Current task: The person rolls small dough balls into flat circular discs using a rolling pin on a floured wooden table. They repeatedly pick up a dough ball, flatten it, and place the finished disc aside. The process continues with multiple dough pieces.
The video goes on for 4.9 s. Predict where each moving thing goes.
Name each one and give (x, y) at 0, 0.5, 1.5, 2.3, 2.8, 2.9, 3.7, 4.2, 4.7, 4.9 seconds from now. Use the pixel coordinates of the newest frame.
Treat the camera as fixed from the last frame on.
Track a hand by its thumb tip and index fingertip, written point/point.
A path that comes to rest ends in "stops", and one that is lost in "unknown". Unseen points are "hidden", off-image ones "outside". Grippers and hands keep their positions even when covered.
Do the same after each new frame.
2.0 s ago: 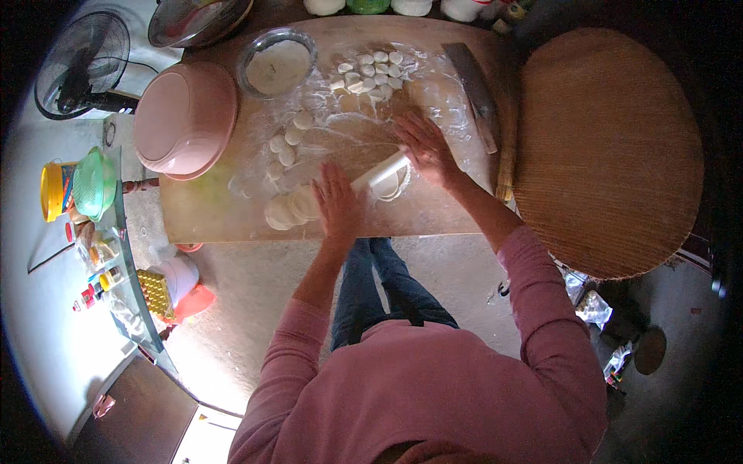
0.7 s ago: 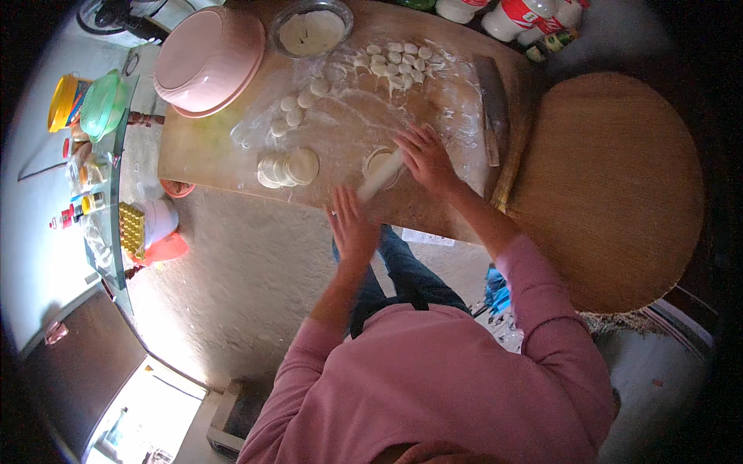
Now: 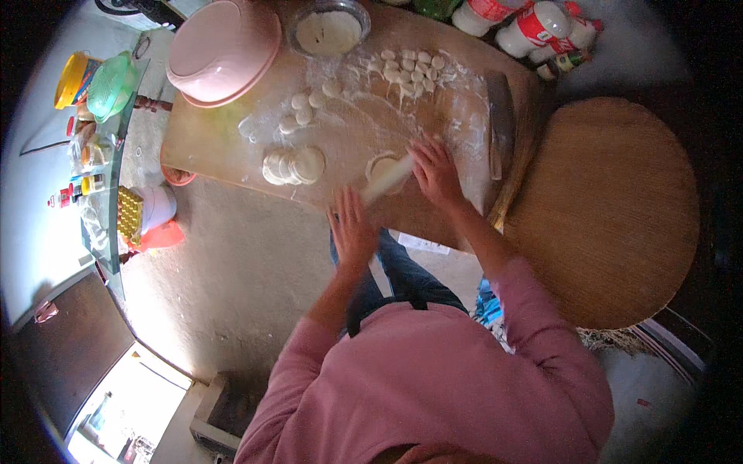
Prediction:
white rolling pin: (388, 180) (386, 192) (443, 157) (406, 153) (392, 146) (396, 150) (405, 165) (401, 155) (404, 169) (405, 169)
small dough piece: (384, 173) (315, 163) stops
small dough piece: (332, 88) (332, 88) (332, 88) (400, 155) stops
left hand: (376, 216)/(352, 189) (349, 209)/(347, 188) (334, 113)/(318, 88) (377, 172)/(385, 154) (372, 161)/(367, 126) (374, 167)/(368, 131) (386, 191)/(371, 156) (385, 180)/(365, 146) (385, 196)/(371, 161) (381, 189)/(366, 157)
right hand: (414, 162)/(410, 147) (427, 197)/(424, 179) (443, 201)/(454, 191) (433, 189)/(443, 172) (428, 156)/(434, 136) (432, 149)/(436, 130) (440, 154)/(439, 136) (436, 142)/(436, 125) (439, 154)/(439, 136) (439, 160)/(438, 140)

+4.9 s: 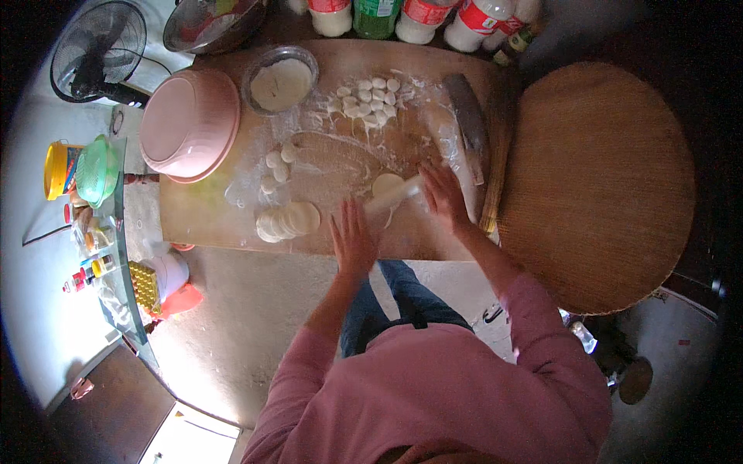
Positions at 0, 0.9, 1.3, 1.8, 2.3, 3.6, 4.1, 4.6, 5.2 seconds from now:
white rolling pin: (392, 197) (383, 182) (387, 194) (429, 183) (441, 182) (460, 185) (445, 184) (374, 187) (373, 186)
small dough piece: (388, 188) (390, 189) (392, 190) (394, 193) (346, 205) (310, 215) stops
small dough piece: (281, 173) (281, 173) (281, 173) (281, 173) (281, 173) (281, 173) (331, 182) (380, 192) (381, 195)
left hand: (374, 221)/(352, 195) (366, 200)/(349, 171) (366, 217)/(355, 187) (356, 190)/(350, 176) (340, 203)/(333, 200) (388, 218)/(368, 191) (381, 195)/(364, 169) (353, 194)/(339, 164) (366, 208)/(342, 177)
right hand: (423, 179)/(417, 161) (421, 175)/(417, 158) (427, 198)/(423, 178) (450, 219)/(458, 202) (451, 224)/(460, 208) (458, 229)/(469, 215) (448, 228)/(458, 212) (415, 206)/(410, 184) (413, 181)/(410, 160)

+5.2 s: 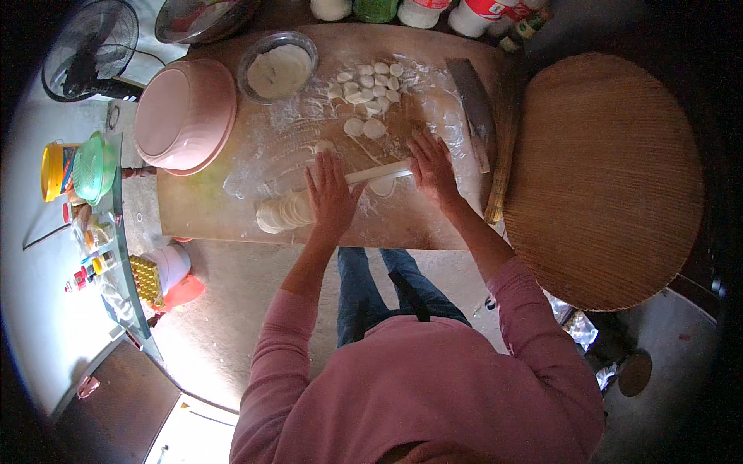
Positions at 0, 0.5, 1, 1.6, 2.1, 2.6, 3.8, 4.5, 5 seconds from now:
white rolling pin: (374, 174) (388, 194) (369, 176) (374, 196) (362, 186) (397, 215) (403, 146) (393, 180) (387, 179)
small dough piece: (382, 183) (380, 186) (377, 184) (373, 188) (376, 188) (378, 189) (310, 207) stops
small dough piece: (324, 147) (324, 147) (324, 147) (324, 147) (324, 147) (324, 147) hidden (400, 181) (396, 180)
left hand: (366, 197)/(341, 165) (378, 226)/(353, 199) (365, 207)/(333, 188) (379, 234)/(347, 217) (357, 218)/(324, 203) (362, 185)/(359, 178) (391, 191)/(394, 174) (379, 202)/(359, 171) (376, 207)/(349, 178)
right hand: (414, 168)/(411, 146) (411, 167)/(405, 150) (397, 155)/(388, 137) (396, 172)/(381, 156) (379, 156)/(363, 141) (420, 177)/(406, 172) (439, 175)/(444, 155) (424, 172)/(421, 153) (415, 156)/(409, 136)

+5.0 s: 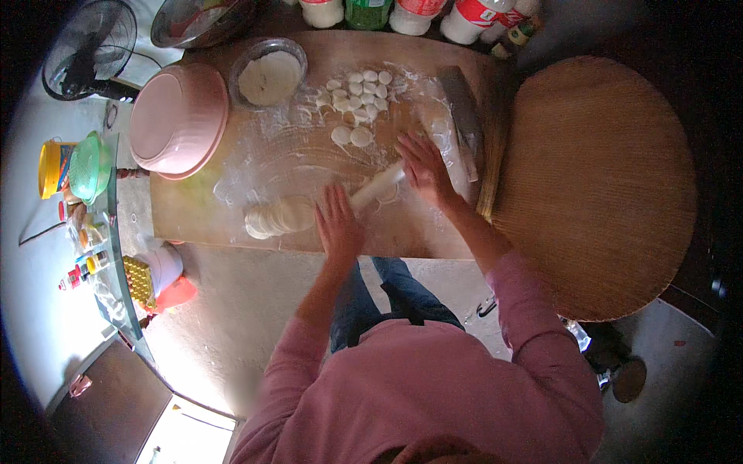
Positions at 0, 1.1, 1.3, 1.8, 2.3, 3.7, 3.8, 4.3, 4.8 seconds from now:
white rolling pin: (376, 187) (377, 152) (380, 178) (368, 171) (375, 195) (409, 154) (411, 153) (419, 151) (396, 164)
small dough piece: (384, 188) (383, 183) (373, 183) (374, 182) (375, 183) (379, 189) (377, 185) (303, 212) (303, 212)
small dough piece: (361, 137) (361, 137) (361, 137) (361, 137) (361, 137) (361, 137) (361, 137) (363, 136) (389, 180)
left hand: (364, 214)/(338, 185) (389, 199)/(375, 177) (361, 206)/(346, 183) (351, 174)/(330, 143) (356, 202)/(341, 172) (367, 179)/(361, 170) (367, 182)/(361, 175) (377, 166)/(358, 136) (372, 191)/(375, 173)
right hand: (404, 164)/(398, 143) (413, 169)/(410, 150) (413, 185)/(404, 164) (405, 170)/(402, 151) (410, 182)/(410, 162) (426, 195)/(435, 177) (425, 196)/(435, 179) (430, 196)/(439, 181) (426, 197)/(432, 179)

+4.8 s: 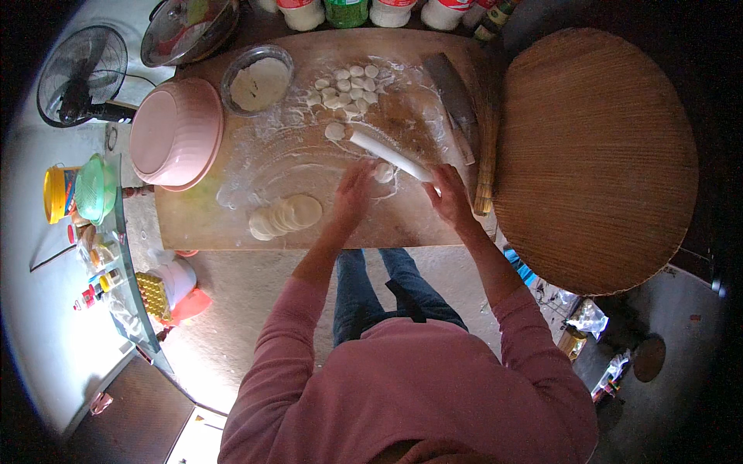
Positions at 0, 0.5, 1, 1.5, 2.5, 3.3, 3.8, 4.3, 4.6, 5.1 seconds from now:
white rolling pin: (391, 155) (371, 172) (382, 176) (382, 179) (363, 152) (360, 152) (380, 177) (369, 172) (371, 184) (419, 152)
small dough piece: (384, 172) (385, 177) (386, 176) (385, 177) (385, 176) (372, 163) (374, 167) (373, 169) (374, 169) (382, 177)
left hand: (370, 184)/(370, 166) (359, 191)/(340, 161) (371, 200)/(351, 169) (371, 210)/(349, 180) (389, 191)/(364, 169) (349, 171)/(322, 146) (364, 205)/(341, 174) (355, 194)/(336, 164) (339, 193)/(328, 172) (367, 171)/(361, 165)
right hand: (425, 185)/(428, 167) (414, 176)/(408, 155) (419, 175)/(417, 153) (410, 158)/(405, 139) (403, 155)/(397, 137) (394, 139)/(384, 114) (414, 179)/(405, 157) (414, 184)/(403, 161) (421, 198)/(414, 178) (435, 194)/(445, 175)

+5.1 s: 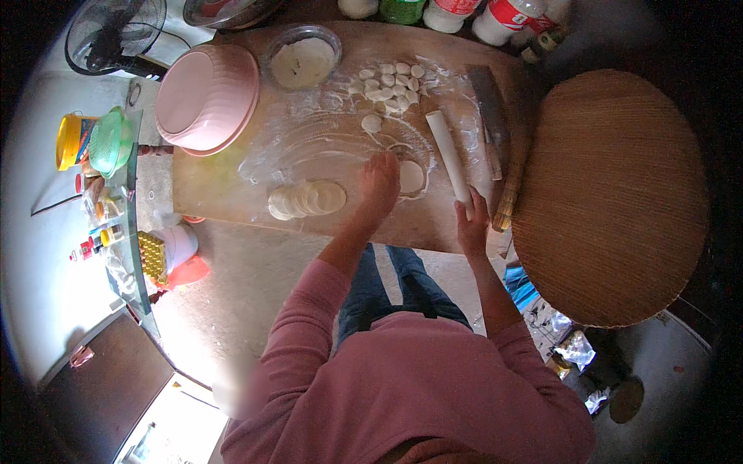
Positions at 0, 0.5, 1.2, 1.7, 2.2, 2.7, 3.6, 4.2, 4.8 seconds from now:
white rolling pin: (449, 159) (451, 155) (469, 163) (433, 161) (397, 156) (400, 174) (401, 163) (393, 153) (403, 174)
small dough piece: (409, 176) (401, 178) (325, 194) stops
small dough piece: (371, 123) (371, 123) (371, 123) (371, 123) (404, 164) stops
left hand: (395, 167)/(390, 160) (385, 182)/(380, 177) (396, 168)/(384, 140) (385, 168)/(374, 140) (379, 165)/(366, 130) (380, 201)/(367, 166) (387, 186)/(367, 155) (381, 170)/(358, 140) (382, 198)/(371, 164)
right hand: (457, 203)/(470, 186) (454, 200)/(467, 186) (467, 207)/(479, 193) (454, 200)/(464, 182) (435, 168)/(434, 145) (434, 180)/(437, 157) (432, 152)/(430, 132) (429, 140)/(427, 122) (439, 184)/(436, 160)

